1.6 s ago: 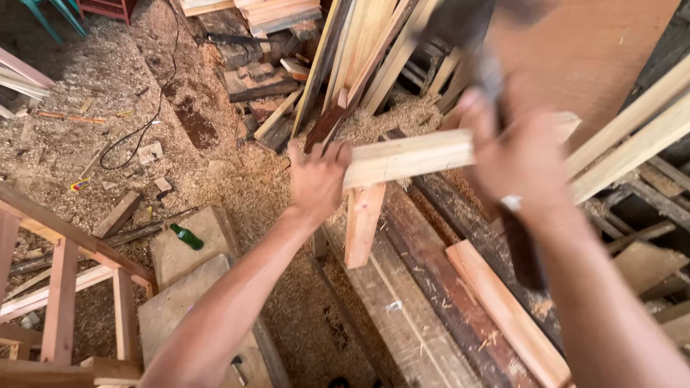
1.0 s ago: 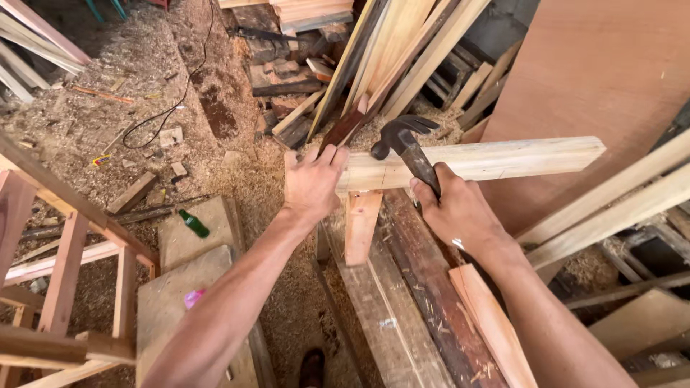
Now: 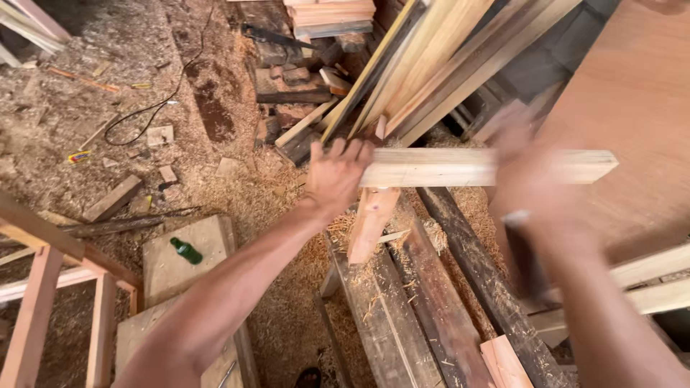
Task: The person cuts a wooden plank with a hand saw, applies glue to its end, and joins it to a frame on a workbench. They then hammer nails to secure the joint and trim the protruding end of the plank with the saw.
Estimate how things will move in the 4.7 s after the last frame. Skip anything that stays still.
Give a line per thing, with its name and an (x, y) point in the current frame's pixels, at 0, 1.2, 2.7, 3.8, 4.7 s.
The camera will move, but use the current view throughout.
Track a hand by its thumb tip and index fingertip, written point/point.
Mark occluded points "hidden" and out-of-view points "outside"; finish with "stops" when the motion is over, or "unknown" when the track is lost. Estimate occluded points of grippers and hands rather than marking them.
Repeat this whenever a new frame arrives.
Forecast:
claw hammer with dark handle: (515, 194) outside outside outside outside
pale beam joined to a narrow pink rail: (458, 167) (431, 260) (433, 300) (423, 303) (422, 301)
left hand: (360, 174)/(361, 150) (372, 353)/(369, 324) (374, 363)/(392, 320) outside outside
right hand: (453, 150)/(464, 159) outside/(494, 381) outside outside outside

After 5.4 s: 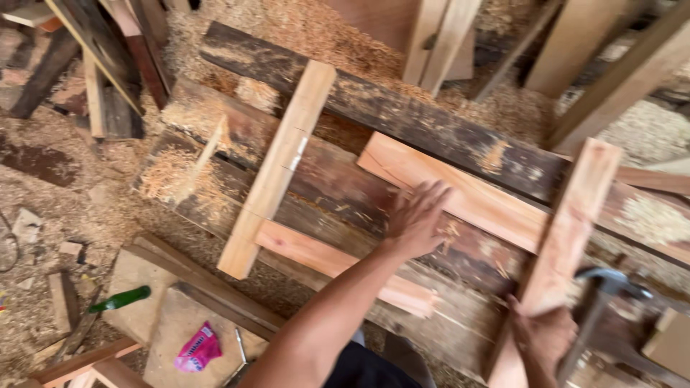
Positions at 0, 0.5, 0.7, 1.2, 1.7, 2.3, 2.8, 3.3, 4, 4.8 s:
pink wooden post with two mortises: (561, 253) (559, 253) (538, 239) (507, 236) (506, 242) (508, 244) (498, 247) (490, 239) (484, 249) (480, 254)
wide pink plank: (458, 192) (452, 199) (430, 194) (400, 187) (397, 189) (398, 187) (394, 188) (381, 184) (375, 186) (375, 186)
left hand: (447, 238)/(449, 186) (439, 217)/(462, 173) (417, 216)/(434, 168) (389, 213)/(402, 162) (384, 212)/(400, 164) (381, 207)/(400, 161) (370, 205)/(393, 163) (393, 223)/(397, 170) (402, 312)/(424, 278) (399, 309)/(420, 284)
right hand: (506, 300)/(553, 312) (514, 309)/(556, 317) (489, 295)/(520, 305) (470, 294)/(502, 300) (468, 296)/(500, 301) (468, 297)/(497, 302) (459, 297)/(487, 308) (454, 289)/(479, 297) (437, 335)/(487, 319) (433, 338)/(479, 319)

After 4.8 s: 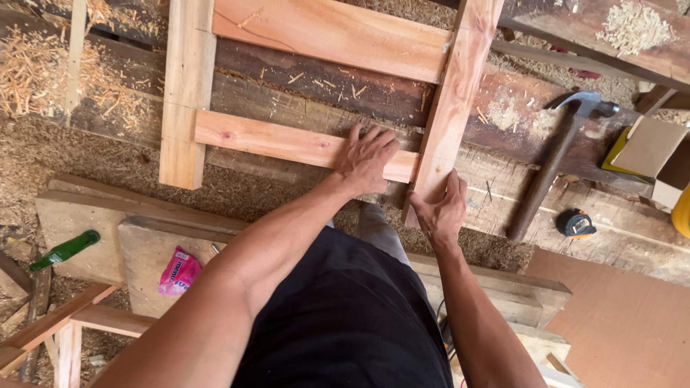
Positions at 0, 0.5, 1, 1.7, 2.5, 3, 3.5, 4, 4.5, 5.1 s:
claw hammer with dark handle: (552, 162) (552, 162) (546, 151) (503, 186) (501, 197) (463, 230) (458, 231) (459, 234) (473, 231) (450, 214)
pink wooden post with two mortises: (455, 97) (460, 92) (468, 106) stops
left hand: (375, 178)/(393, 148) (373, 187)/(397, 150) (380, 194)/(422, 128) (378, 185)/(388, 130) (376, 186)/(387, 142) (374, 188)/(386, 148) (370, 184)/(383, 143) (371, 185)/(377, 145) (368, 184)/(376, 138) (365, 176)/(369, 129)
right hand: (412, 195)/(452, 168) (406, 196)/(447, 175) (520, 191)/(553, 187) (503, 194)/(496, 203) (498, 197)/(485, 214) (464, 227)/(459, 239) (463, 226)/(455, 242) (457, 228)/(449, 243) (474, 226)/(458, 237) (437, 218)/(452, 211)

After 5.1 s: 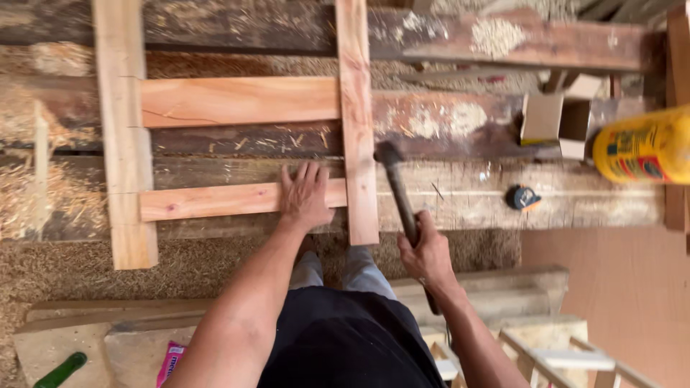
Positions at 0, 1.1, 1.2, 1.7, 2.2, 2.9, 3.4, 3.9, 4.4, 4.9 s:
claw hammer with dark handle: (408, 221) (435, 179) (446, 181) (443, 189) stops
left hand: (329, 214)/(321, 171) (316, 213)/(303, 172) (318, 213)/(305, 170) (272, 191)/(233, 172) (176, 211)/(114, 209) outside outside outside outside outside
right hand: (397, 228)/(409, 218) (426, 204)/(436, 209) (437, 201)/(452, 197) (384, 147)/(395, 136) (247, 146)/(239, 119) outside outside outside outside outside

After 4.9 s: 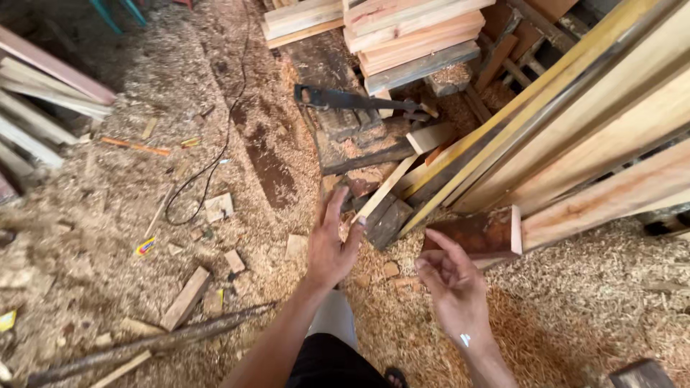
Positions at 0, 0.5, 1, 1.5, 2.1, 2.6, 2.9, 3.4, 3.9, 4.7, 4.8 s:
hand saw with dark blade: (350, 100) (350, 100) (355, 122) (381, 129) (551, 264) outside hidden hidden hidden outside outside
left hand: (358, 216)/(341, 185) (323, 119)/(315, 112) (313, 119)/(303, 129) (328, 129)/(327, 137) (458, 217)/(456, 219) outside outside outside outside outside outside
right hand: (421, 270)/(429, 236) (361, 166)/(368, 157) (371, 191)/(380, 192) (362, 162)/(369, 162) (482, 267)/(488, 266) outside outside outside unknown

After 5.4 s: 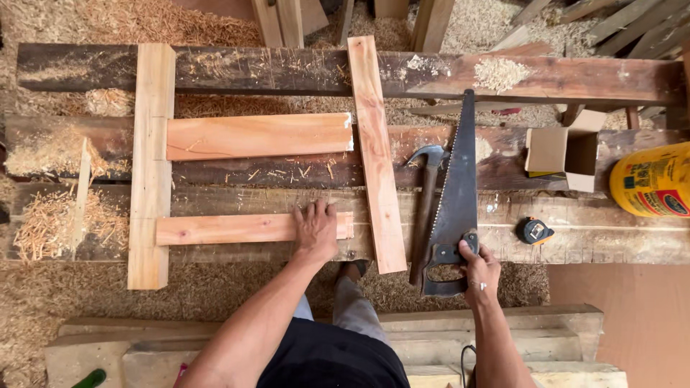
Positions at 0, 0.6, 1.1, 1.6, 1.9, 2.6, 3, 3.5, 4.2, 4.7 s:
pink wooden post with two mortises: (376, 154) (371, 152) (363, 153) (360, 147) (357, 155) (369, 162) (361, 157) (354, 153) (311, 146) (315, 150)
right hand: (462, 244)/(462, 242) (376, 254)/(402, 231) (336, 253)/(376, 235) (326, 254)/(364, 232) (325, 268)/(358, 246) (358, 281)/(368, 252) (357, 280)/(358, 248) (347, 271)/(351, 238) (335, 261)/(342, 249) (443, 265)/(464, 277)

